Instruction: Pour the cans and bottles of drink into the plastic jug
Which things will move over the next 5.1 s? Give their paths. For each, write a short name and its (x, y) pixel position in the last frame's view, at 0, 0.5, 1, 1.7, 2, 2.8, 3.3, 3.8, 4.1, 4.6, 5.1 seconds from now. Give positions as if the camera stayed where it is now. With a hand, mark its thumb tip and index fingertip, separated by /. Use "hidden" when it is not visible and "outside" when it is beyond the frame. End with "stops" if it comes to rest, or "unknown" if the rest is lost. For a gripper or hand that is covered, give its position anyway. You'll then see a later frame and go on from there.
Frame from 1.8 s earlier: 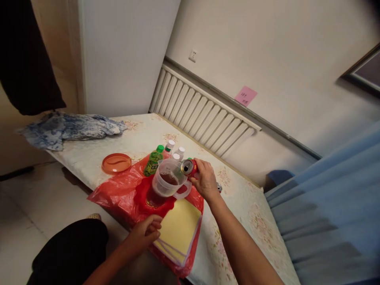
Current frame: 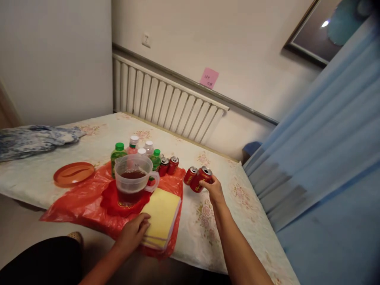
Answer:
red drink can: (201, 180) (209, 189) (203, 181) stops
left hand: (148, 223)/(150, 219) (158, 217)/(156, 220) (157, 218)/(156, 220) (158, 218)/(157, 219) (158, 218)/(157, 218) (157, 218)/(156, 220) (157, 217)/(156, 221) (170, 210)/(167, 214) (166, 213)/(163, 214) (159, 220)/(160, 217) (158, 219)/(160, 216)
right hand: (200, 181)/(203, 173) (207, 189)/(211, 184) (201, 182)/(205, 177) (197, 186)/(202, 180) (197, 186)/(202, 180) (199, 190)/(205, 185) (196, 207)/(197, 203) (194, 207)/(194, 204) (193, 204)/(193, 201) (173, 169)/(175, 156) (174, 167)/(173, 158)

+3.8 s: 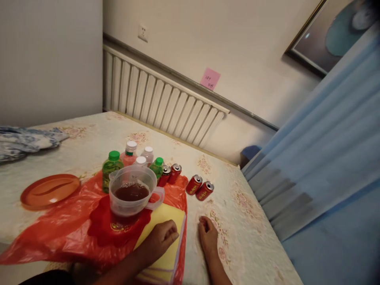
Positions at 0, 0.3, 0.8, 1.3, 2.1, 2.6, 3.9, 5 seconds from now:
red drink can: (174, 173) (174, 173) (175, 173) (177, 176) (174, 226) (172, 230) hidden (141, 201)
clear plastic jug: (131, 195) (131, 195) (131, 195) (131, 195) (131, 195) (131, 195) (126, 195) (175, 196)
left hand: (178, 233)/(174, 237) (173, 237)/(169, 238) (165, 248)/(166, 243) (164, 247)/(166, 241) (167, 248)/(170, 213) (165, 248)/(171, 216) unknown
right hand: (201, 223)/(201, 219) (200, 220)/(200, 215) (176, 179)/(178, 164) (177, 176)/(176, 166) (170, 235)/(173, 205) (177, 218)/(177, 222) (154, 184)/(156, 198) (205, 172)/(213, 189)

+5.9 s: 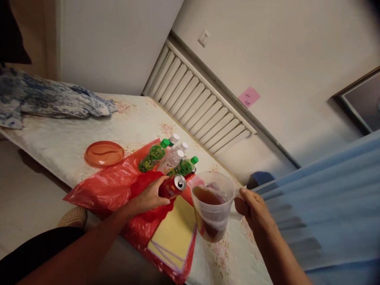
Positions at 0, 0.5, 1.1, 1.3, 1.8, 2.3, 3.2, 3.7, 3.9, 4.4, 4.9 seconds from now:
right hand: (240, 188)/(246, 207) (237, 185)/(244, 204) (235, 184)/(243, 201) (235, 184)/(243, 201) stops

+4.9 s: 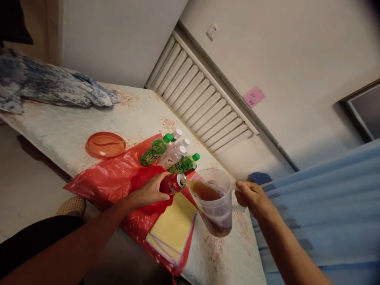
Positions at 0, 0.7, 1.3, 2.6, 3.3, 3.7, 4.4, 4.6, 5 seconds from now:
red drink can: (173, 184) (173, 184) (173, 185) (172, 181) (148, 156) (147, 157) (138, 170) (142, 189) (185, 232)
clear plastic jug: (213, 201) (213, 202) (213, 202) (207, 198) (176, 172) (172, 173) (172, 175) stops
left hand: (167, 196)/(173, 176) (167, 196)/(173, 176) (167, 196)/(173, 178) (167, 193)/(171, 172) (153, 167)/(146, 148) (151, 168)/(144, 149) (145, 182)/(134, 161) (149, 204)/(140, 175) (194, 257)/(185, 214)
right hand: (236, 181)/(244, 197) (236, 181)/(246, 198) (235, 181)/(246, 198) (235, 186)/(238, 204) (208, 176)/(204, 189) (198, 179)/(194, 191) unknown

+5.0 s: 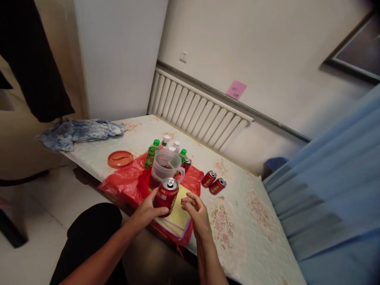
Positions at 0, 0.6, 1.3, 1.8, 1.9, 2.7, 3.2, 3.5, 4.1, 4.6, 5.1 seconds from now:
red drink can: (166, 197) (191, 220) (199, 223) (214, 221) (220, 217) (229, 196) (227, 194) (226, 194) (227, 193) (227, 193) hidden
left hand: (169, 208)/(168, 189) (191, 236)/(190, 205) (194, 240)/(195, 215) (193, 215)/(193, 207) (190, 204)/(190, 202) (186, 201)/(186, 202) stops
right hand: (185, 202)/(187, 194) (189, 229)/(192, 206) (197, 227)/(202, 207) (211, 224)/(215, 211) (218, 218)/(222, 210) (226, 195)/(233, 194) (223, 196)/(230, 194) stops

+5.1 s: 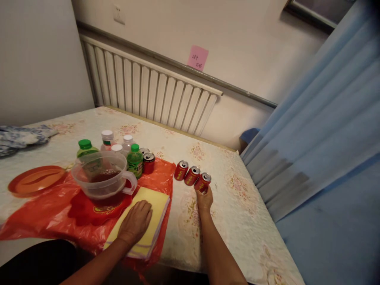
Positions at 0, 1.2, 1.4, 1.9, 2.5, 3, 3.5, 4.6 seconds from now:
red can with black rim: (148, 163) (148, 163) (148, 163) (148, 163) (148, 163) (148, 163) (149, 164) (164, 212)
left hand: (151, 210)/(152, 211) (151, 209)/(152, 210) (150, 210)/(152, 211) (151, 209)/(152, 210) (149, 210)/(151, 213) (148, 212)/(150, 214) (148, 213)/(150, 214) (145, 217)/(148, 203)

